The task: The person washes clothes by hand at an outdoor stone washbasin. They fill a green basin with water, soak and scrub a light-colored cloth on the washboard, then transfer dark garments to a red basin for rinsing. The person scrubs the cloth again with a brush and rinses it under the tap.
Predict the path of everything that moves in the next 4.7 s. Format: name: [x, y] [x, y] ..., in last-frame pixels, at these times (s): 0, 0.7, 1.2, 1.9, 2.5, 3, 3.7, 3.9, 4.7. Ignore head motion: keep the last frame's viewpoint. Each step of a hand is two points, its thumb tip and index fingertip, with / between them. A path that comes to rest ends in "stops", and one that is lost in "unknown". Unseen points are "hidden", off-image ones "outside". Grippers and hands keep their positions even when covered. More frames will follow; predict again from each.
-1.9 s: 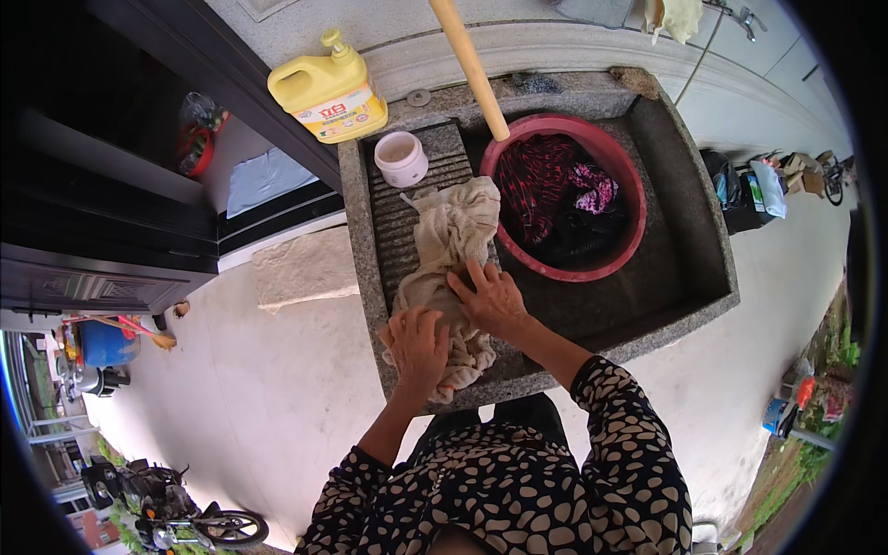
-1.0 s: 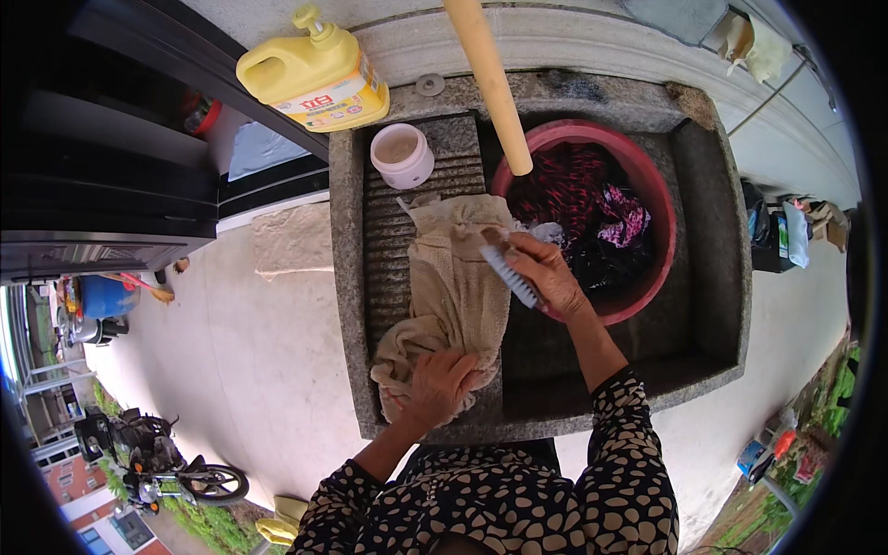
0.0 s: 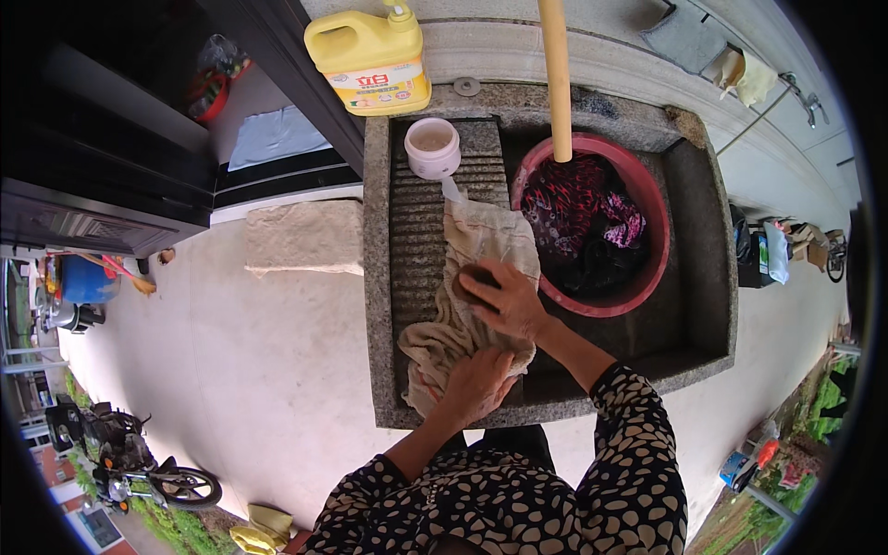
beige cloth: [472, 308] [481, 297] [480, 297] [488, 295] [475, 309] [467, 308] [483, 319] [488, 302] [496, 309]
wooden scrub brush with white bristles: [477, 284] [569, 307] [567, 342] [561, 265] [475, 278] [479, 284] [459, 234] [518, 165] [535, 179]
red plastic basin of dark clothes: [591, 225] [594, 225] [596, 256] stops
left hand: [511, 375]/[509, 361] [509, 370]/[506, 353] [508, 371]/[505, 352] [463, 344]/[448, 316] [450, 356]/[429, 343] [461, 369]/[446, 352] [462, 376]/[448, 347] [448, 367]/[447, 356] [452, 377]/[451, 354]
right hand: [477, 303]/[463, 279] [564, 301]/[572, 277] [563, 337]/[574, 319] [559, 249]/[557, 220] [468, 305]/[453, 271] [473, 303]/[458, 271] [451, 248]/[459, 213] [503, 170]/[518, 142] [525, 171]/[547, 142]

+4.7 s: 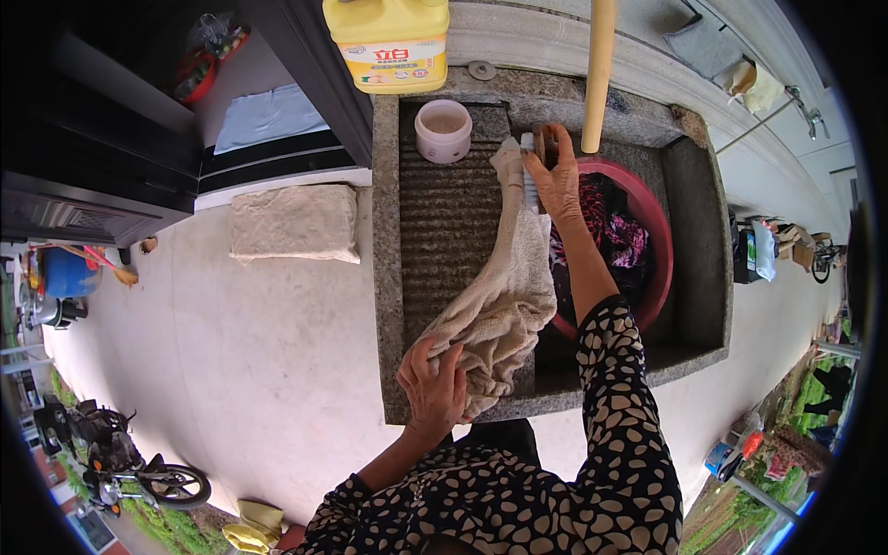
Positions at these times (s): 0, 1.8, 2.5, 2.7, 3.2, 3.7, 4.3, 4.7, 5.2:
beige cloth: [502, 298] [487, 292] [481, 294] [485, 289] [480, 289] [459, 291] [465, 275] stops
wooden scrub brush with white bristles: [537, 166] [485, 229] [467, 258] [480, 284] [528, 245] [555, 200] [476, 186] [486, 204] [490, 211]
left hand: [458, 369]/[457, 346] [465, 376]/[462, 367] [458, 374]/[455, 367] [459, 376]/[455, 368] [452, 287]/[438, 275] [383, 283]/[375, 280] [495, 374]/[495, 326] [497, 370]/[490, 321] [499, 369]/[490, 319]
right hand: [527, 158]/[548, 130] [474, 247]/[473, 214] [461, 272]/[459, 237] [470, 311]/[462, 277] [526, 212]/[517, 208] [548, 158]/[537, 148] [463, 202]/[466, 170] [471, 229]/[475, 196] [477, 237]/[476, 202]

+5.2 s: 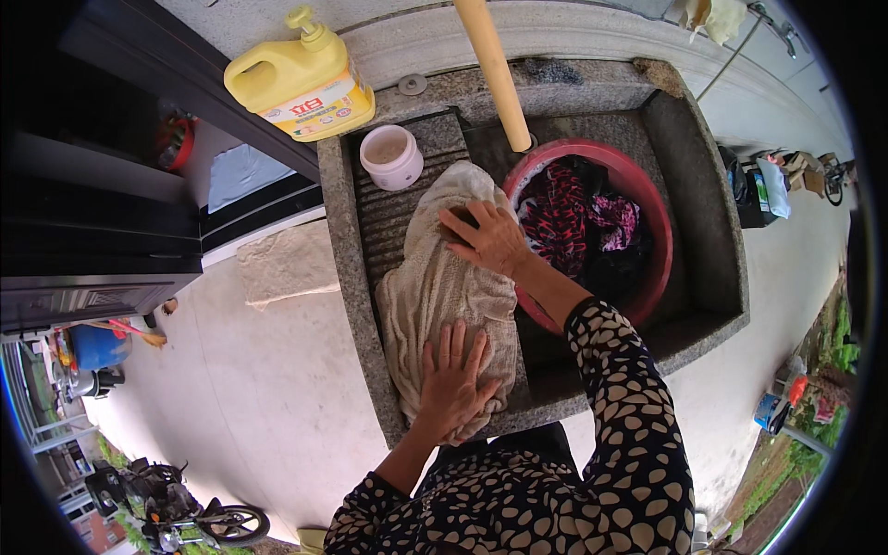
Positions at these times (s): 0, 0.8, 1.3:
wooden scrub brush with white bristles: [459, 226] [444, 291] [538, 239]
left hand: [497, 383]/[480, 334] [495, 376]/[457, 324] [493, 381]/[454, 330]
right hand: [453, 255]/[442, 222] [436, 301]/[427, 267] [543, 210]/[538, 214]

